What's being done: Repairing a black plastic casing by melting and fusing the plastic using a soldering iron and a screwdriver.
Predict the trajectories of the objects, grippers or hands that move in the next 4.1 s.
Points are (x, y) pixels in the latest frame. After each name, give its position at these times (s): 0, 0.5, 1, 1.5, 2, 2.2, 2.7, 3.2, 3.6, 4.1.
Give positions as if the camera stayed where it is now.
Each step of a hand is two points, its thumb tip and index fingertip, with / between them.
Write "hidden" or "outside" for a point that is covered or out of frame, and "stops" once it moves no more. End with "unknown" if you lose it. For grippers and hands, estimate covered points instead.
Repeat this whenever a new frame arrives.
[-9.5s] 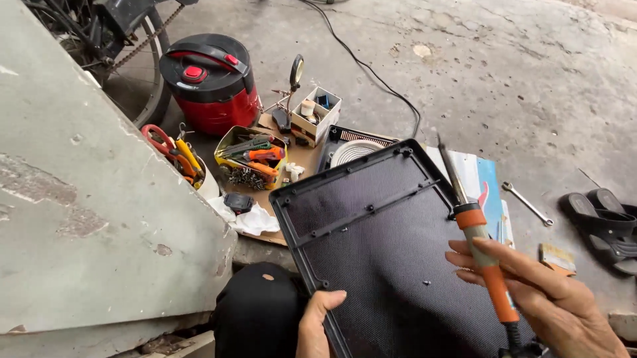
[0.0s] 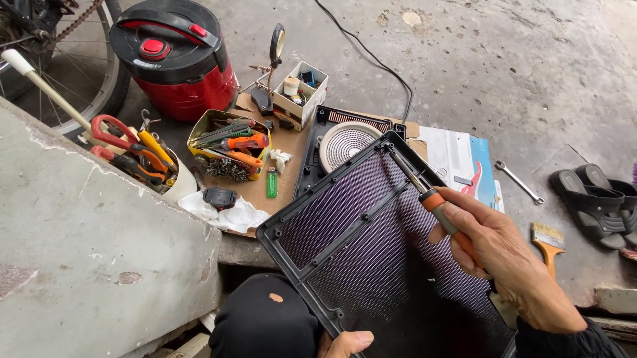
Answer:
black plastic cooktop cover: hidden hidden (411, 281) (401, 266) (402, 275) (404, 276) (414, 309) (366, 346) (366, 335) (380, 328)
orange and grey soldering iron: (439, 209) (442, 213) (455, 238) (594, 258) (561, 268) (553, 256) (551, 222) (503, 278) (371, 327) (358, 324)
right hand: (449, 203)/(435, 191) (450, 211)/(438, 199) (461, 259)/(457, 234) (570, 262)/(580, 275) (536, 271)/(541, 273) (527, 259)/(534, 258) (530, 234)/(528, 239) (488, 320)/(476, 305) (380, 357)/(375, 312) (368, 355)/(364, 311)

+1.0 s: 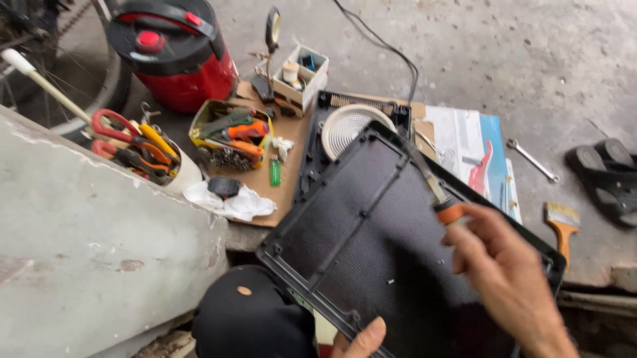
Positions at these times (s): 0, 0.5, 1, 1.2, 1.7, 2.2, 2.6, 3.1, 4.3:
black plastic cooktop cover: (408, 259) (399, 244) (401, 253) (402, 255) (408, 286) (351, 325) (352, 314) (368, 307) (367, 311)
orange and grey soldering iron: (451, 215) (599, 230) (564, 241) (555, 229) (555, 195) (501, 254) (365, 305) (352, 303) (341, 300)
left hand: (368, 329)/(369, 299) (361, 321)/(349, 288) outside (256, 240)/(241, 197) (253, 283)/(248, 249) (229, 335)/(228, 281) (226, 322)/(230, 271) (238, 317)/(241, 272) (237, 321)/(240, 274)
right hand: (456, 235)/(454, 210) (572, 235)/(584, 248) (537, 245)/(543, 247) (528, 234)/(535, 232) (532, 208)/(530, 213) (485, 296)/(473, 281) (374, 335)/(369, 291) (361, 333)/(357, 290) (350, 324)/(342, 286)

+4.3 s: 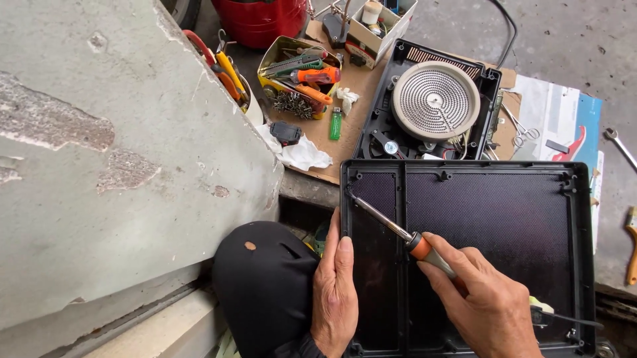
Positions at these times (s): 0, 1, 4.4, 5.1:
black plastic cooktop cover: (466, 259) (465, 261) outside outside
orange and grey soldering iron: (425, 252) (436, 237) hidden hidden
left hand: (344, 245)/(341, 211) (340, 243)/(337, 206) (565, 91)/(521, 98) outside
right hand: (430, 273)/(430, 239) (443, 259)/(440, 227) unknown

